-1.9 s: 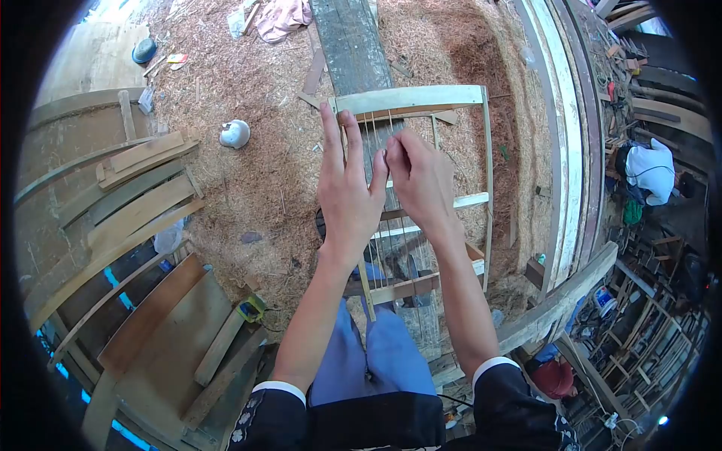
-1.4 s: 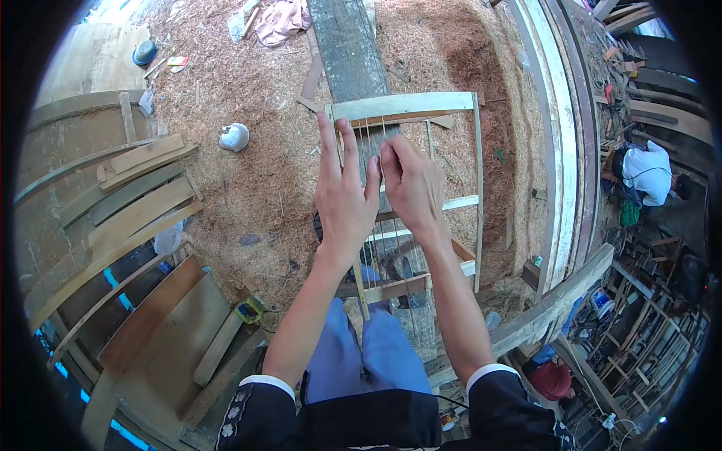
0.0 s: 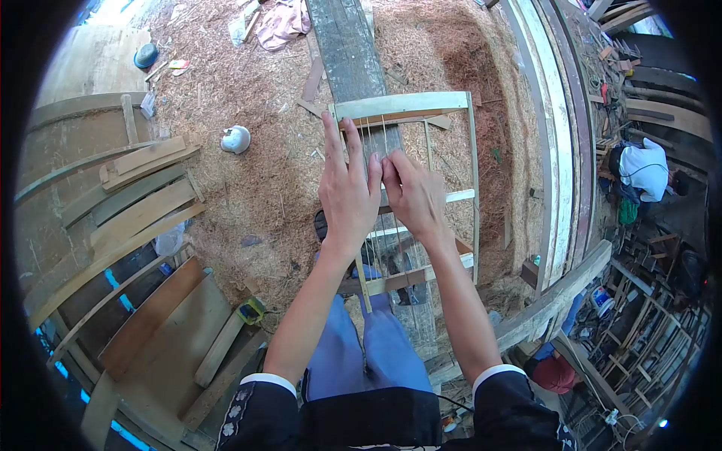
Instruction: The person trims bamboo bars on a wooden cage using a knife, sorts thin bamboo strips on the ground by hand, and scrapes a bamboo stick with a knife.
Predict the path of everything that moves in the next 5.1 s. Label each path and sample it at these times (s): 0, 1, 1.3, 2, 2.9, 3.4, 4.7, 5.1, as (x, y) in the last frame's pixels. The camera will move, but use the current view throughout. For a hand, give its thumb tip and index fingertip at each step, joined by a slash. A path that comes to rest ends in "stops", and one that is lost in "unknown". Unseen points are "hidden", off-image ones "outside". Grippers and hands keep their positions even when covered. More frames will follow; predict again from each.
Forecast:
wooden cage frame with bamboo bars: (408, 201) (412, 200) (410, 199) (403, 188) (403, 188) (403, 188) (390, 195) (388, 190)
steel knife with black handle: hidden hidden hidden hidden (411, 288) (450, 320) (471, 216) (468, 248)
left hand: (373, 156)/(347, 116) (370, 156)/(350, 117) (363, 155)/(348, 118) (379, 267)/(361, 230) (383, 322)/(392, 310) (375, 334)/(384, 321) (400, 277)/(402, 258) (401, 272)/(403, 265)
right hand: (384, 166)/(392, 169) (385, 146)/(389, 144) (390, 193)/(394, 182) (410, 271)/(422, 247) (412, 301)/(422, 293) (435, 329)/(440, 327) (468, 235)/(480, 229) (466, 263)/(482, 255)

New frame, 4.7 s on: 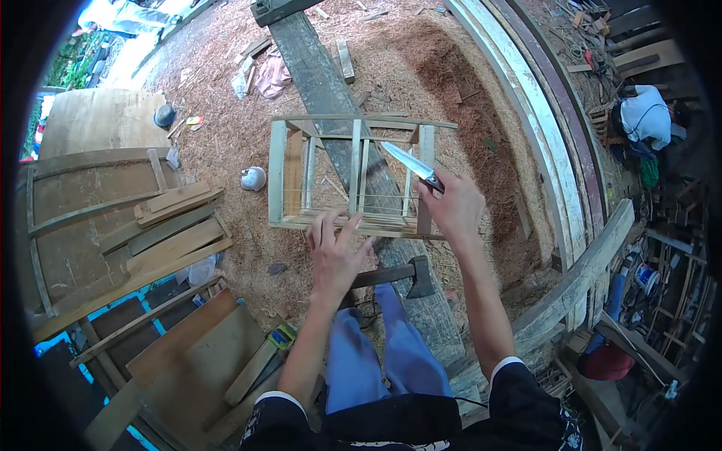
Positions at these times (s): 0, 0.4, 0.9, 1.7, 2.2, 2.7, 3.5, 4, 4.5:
wooden cage frame with bamboo bars: (355, 176) (356, 174) (339, 213) stops
steel knife with black handle: (420, 170) (424, 200) (411, 190) (414, 207) (416, 208) (417, 201) (414, 201) (470, 188) (412, 205)
left hand: (366, 238)/(358, 214) (371, 236)/(367, 227) (381, 241)/(378, 230) (384, 192)/(381, 186) (382, 194)/(380, 188) (387, 194)/(384, 188) (391, 197)/(389, 193) (388, 196)/(387, 190) (385, 202)/(386, 195)
right hand: (421, 188)/(435, 182) (429, 217)/(440, 203) (415, 202)/(421, 184) (418, 218)/(425, 215) (418, 215)/(425, 216) (421, 212)/(429, 212) (419, 211)/(427, 211) (475, 197)/(478, 198) (419, 215)/(425, 215)

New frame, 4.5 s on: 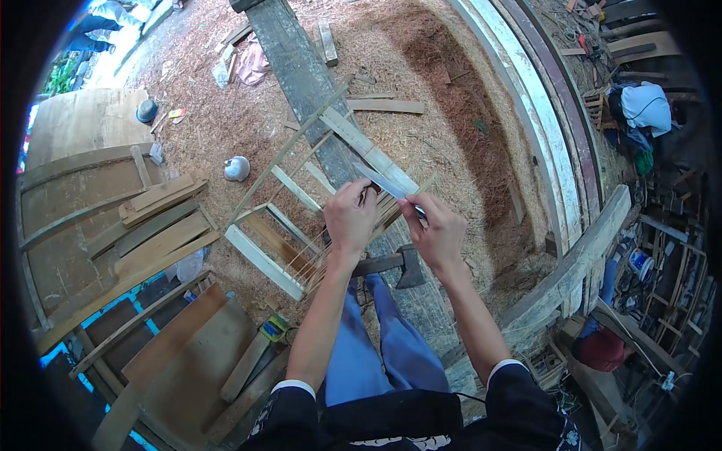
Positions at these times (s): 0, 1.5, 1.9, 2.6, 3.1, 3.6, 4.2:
steel knife with black handle: (396, 193) (410, 187) (423, 190) (416, 190) (414, 188) (409, 183) (405, 174)
left hand: (367, 190)/(367, 182) (378, 186)/(378, 179) (386, 182)/(385, 174) (382, 182)/(381, 176) (380, 177)/(379, 169) (378, 174)/(377, 166) (380, 176)/(381, 171)
right hand: (404, 204)/(411, 204) (416, 196)/(426, 198) (430, 202)/(439, 202) (422, 201)/(432, 203) (412, 191)/(422, 197) (405, 186)/(415, 192) (396, 171)/(406, 178)

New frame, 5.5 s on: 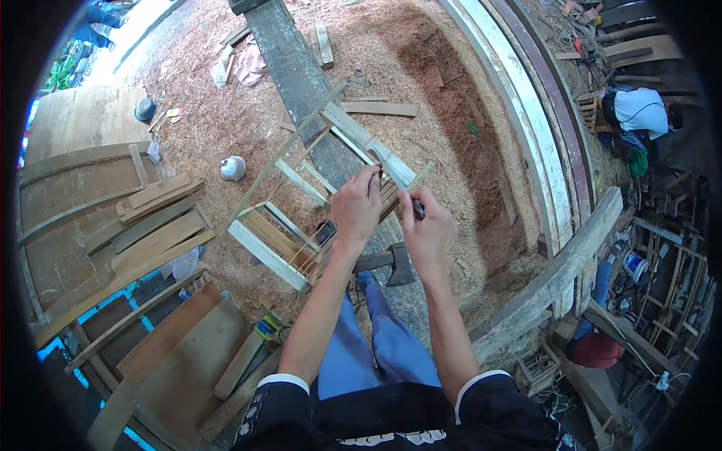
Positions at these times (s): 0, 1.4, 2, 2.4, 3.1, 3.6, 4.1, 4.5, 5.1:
steel knife with black handle: (404, 189) (400, 191) (461, 178) (408, 193) (407, 187) (482, 177) (401, 196) (419, 190) (400, 232)
left hand: (375, 174)/(376, 169) (369, 178)/(369, 174) (367, 177)/(366, 174) (369, 178)/(368, 173) (369, 182)/(371, 175) (358, 183)/(360, 173) (370, 185)/(372, 177) (374, 183)/(377, 172) (376, 221)/(374, 189)
right hand: (405, 193)/(414, 203) (407, 201)/(414, 202) (465, 187)/(471, 188) (413, 203)/(421, 203) (412, 197)/(422, 196) (485, 187)/(490, 189) (409, 208)/(417, 207) (431, 201)/(438, 199) (399, 255)/(407, 243)

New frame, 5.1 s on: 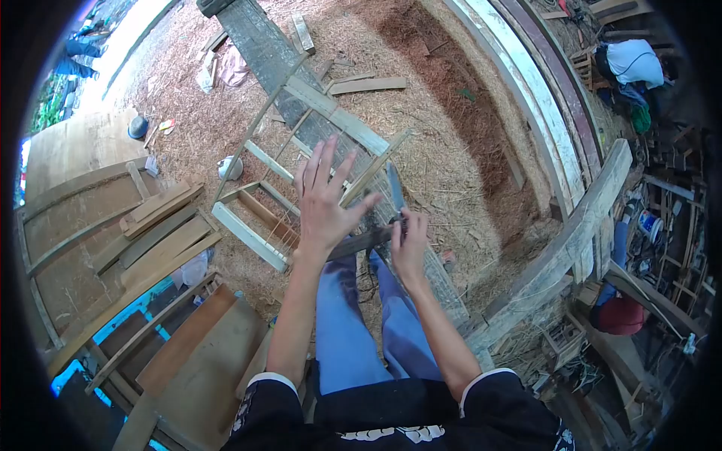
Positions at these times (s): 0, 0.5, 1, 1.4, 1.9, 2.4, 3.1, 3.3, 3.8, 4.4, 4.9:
wooden cage frame with bamboo bars: (301, 169) (299, 172) (294, 173) (297, 167) (299, 164) (263, 180) outside outside outside outside outside
steel knife with black handle: (398, 201) (385, 220) (387, 200) (377, 212) stops
left hand: (363, 185)/(354, 150) (359, 186)/(366, 149) (357, 181)/(358, 142) (371, 175)/(363, 136) (274, 138)/(251, 115) (183, 133)/(189, 111) unknown
right hand: (399, 224)/(406, 210) (399, 235)/(396, 219) (388, 213)/(379, 207) (392, 206)/(390, 197) (359, 153)/(375, 119) (328, 91)/(379, 44) (591, 392)/(638, 277) (609, 398)/(647, 346) (587, 394)/(595, 368) (596, 386)/(587, 342) (578, 366)/(573, 345)

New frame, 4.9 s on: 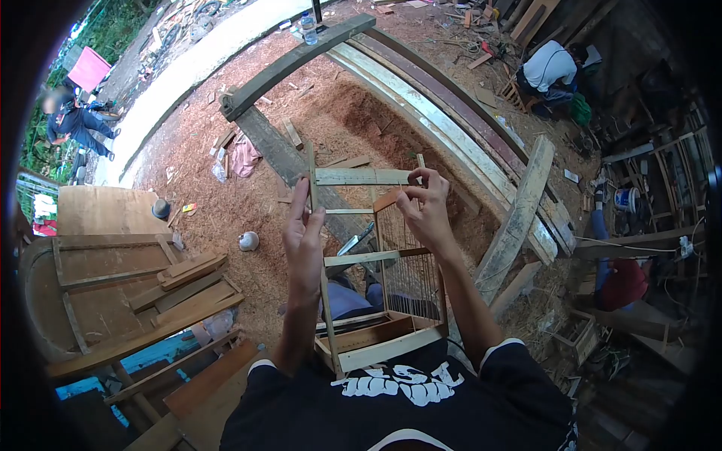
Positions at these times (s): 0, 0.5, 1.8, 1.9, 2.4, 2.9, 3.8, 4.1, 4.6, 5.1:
wooden cage frame with bamboo bars: (376, 265) (379, 264) (388, 261) (389, 261) (391, 263) stops
left hand: (319, 209)/(303, 181) (323, 208)/(309, 183) (334, 203)/(323, 177) (333, 204)/(322, 177) (334, 202)/(324, 177) (336, 201)/(325, 175) (339, 204)/(326, 176) (338, 204)/(328, 177) stops
right hand: (397, 196)/(399, 196) (400, 199)/(406, 196) (409, 195)/(415, 184) (411, 192)/(415, 183) (421, 197)/(423, 191) (422, 200)/(423, 192) (425, 200)/(425, 193) (425, 201)/(426, 196) (425, 194)/(427, 197) (426, 197)/(428, 202)

